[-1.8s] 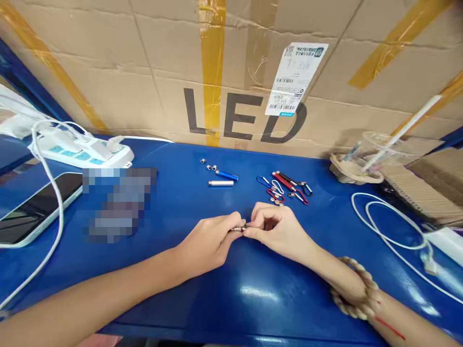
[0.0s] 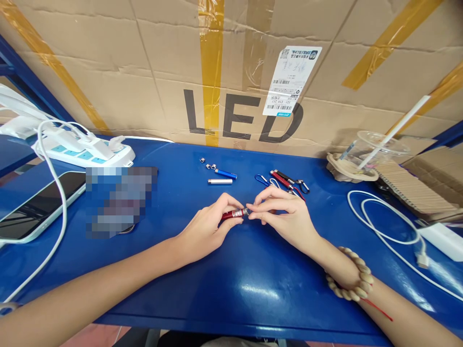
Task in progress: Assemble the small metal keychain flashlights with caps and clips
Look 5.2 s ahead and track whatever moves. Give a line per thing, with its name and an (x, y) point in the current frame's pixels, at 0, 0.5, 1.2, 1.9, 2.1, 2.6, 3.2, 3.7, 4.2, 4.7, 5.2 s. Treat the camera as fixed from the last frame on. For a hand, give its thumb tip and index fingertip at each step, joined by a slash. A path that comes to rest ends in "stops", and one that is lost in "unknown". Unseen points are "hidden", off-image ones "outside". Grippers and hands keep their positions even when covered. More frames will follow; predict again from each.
left hand: (240, 217)/(240, 211) (236, 221)/(236, 230) (238, 218)/(245, 220) (240, 215)/(245, 209) (240, 216)/(245, 206) (240, 216)/(248, 205) (239, 218)/(245, 217) (237, 213)/(244, 210) (238, 222)/(240, 224) stops
right hand: (249, 213)/(247, 213) (243, 222)/(246, 227) (239, 222)/(255, 226) (244, 209)/(254, 219) (245, 208)/(251, 212) (244, 215)/(251, 215) (240, 217)/(248, 221) (244, 212)/(245, 203) (244, 219)/(247, 226) (239, 225)/(251, 230) (237, 223)/(257, 229)

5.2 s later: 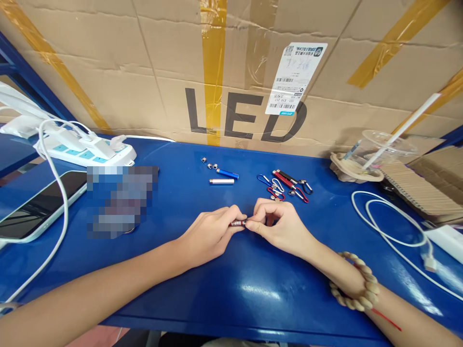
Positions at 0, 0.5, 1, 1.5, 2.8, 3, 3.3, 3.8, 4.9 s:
red metal mini flashlight with silver cap: (237, 224) (239, 217) stops
left hand: (238, 223)/(241, 226) (244, 222)/(245, 220) (242, 217)/(247, 213) stops
right hand: (239, 224)/(259, 231) (243, 221)/(257, 223) (244, 217)/(255, 219) (242, 221)/(255, 221) stops

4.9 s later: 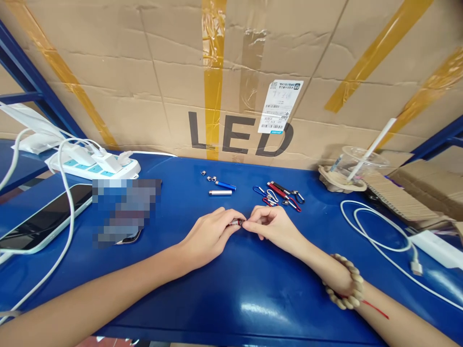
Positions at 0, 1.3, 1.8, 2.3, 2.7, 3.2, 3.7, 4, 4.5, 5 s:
left hand: (237, 223)/(244, 223) (239, 220)/(242, 216) (235, 219)/(239, 214) (237, 221)/(240, 220) (238, 221)/(243, 218) (237, 222)/(241, 220) (238, 225)/(242, 225) (239, 224)/(243, 223) stops
right hand: (239, 228)/(251, 229) (241, 220)/(247, 225) (240, 217)/(242, 214) (242, 218)/(242, 214) (248, 212)/(244, 209) (245, 220)/(243, 221) (241, 229)/(248, 225) (241, 224)/(248, 222) (247, 223)/(245, 215) (248, 227)/(251, 229)

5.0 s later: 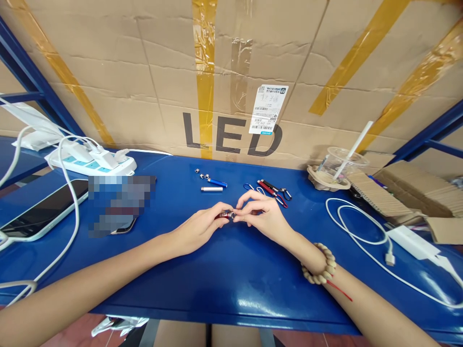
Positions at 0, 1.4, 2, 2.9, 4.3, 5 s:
left hand: (226, 217)/(233, 215) (228, 218)/(232, 217) (224, 212)/(228, 212) (226, 221)/(224, 220) (225, 212)/(228, 211) (223, 214)/(228, 213)
right hand: (233, 218)/(236, 221) (227, 217)/(238, 220) (231, 215)/(229, 209) (231, 220)/(234, 224) (228, 214)/(235, 218) (229, 216)/(228, 212)

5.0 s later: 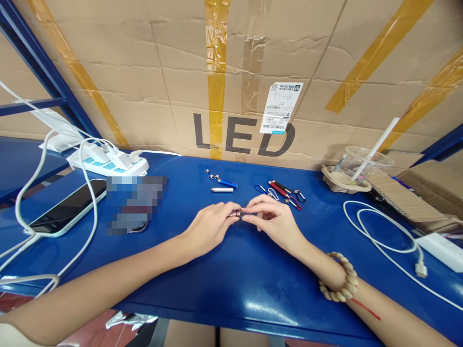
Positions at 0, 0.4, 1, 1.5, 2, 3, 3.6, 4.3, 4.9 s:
left hand: (235, 215)/(239, 214) (235, 213)/(241, 215) (237, 220)/(241, 224) (238, 222)/(244, 223) (239, 222)/(237, 223) (241, 220)/(243, 214) (238, 215)/(241, 214) (238, 216)/(243, 216) (239, 219)/(238, 215)
right hand: (241, 218)/(241, 214) (241, 220)/(247, 224) (240, 221)/(244, 227) (240, 221)/(245, 229) (235, 222)/(246, 230) (239, 217)/(245, 226) (241, 214)/(242, 208) (242, 215)/(240, 215) (241, 215)/(241, 216)

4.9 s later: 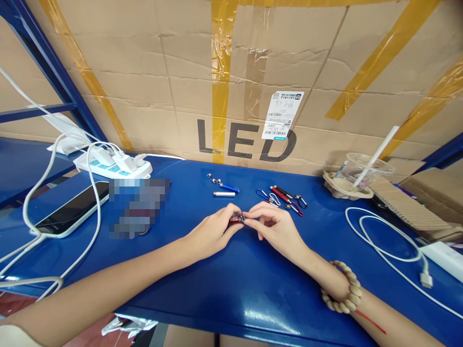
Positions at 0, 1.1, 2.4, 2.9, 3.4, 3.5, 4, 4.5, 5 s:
left hand: (241, 223)/(241, 219) (239, 222)/(238, 223) (240, 224)/(248, 219) (241, 224)/(250, 219) (240, 222)/(247, 220) (240, 222)/(245, 220) (238, 220)/(243, 220) (238, 219)/(241, 221) (238, 218)/(241, 217)
right hand: (243, 219)/(243, 221) (244, 220)/(245, 222) (239, 231)/(247, 229) (240, 226)/(248, 229) (239, 224)/(249, 229) (239, 225)/(249, 229) (237, 224)/(247, 230) (238, 222)/(247, 229) (249, 205)/(267, 225)

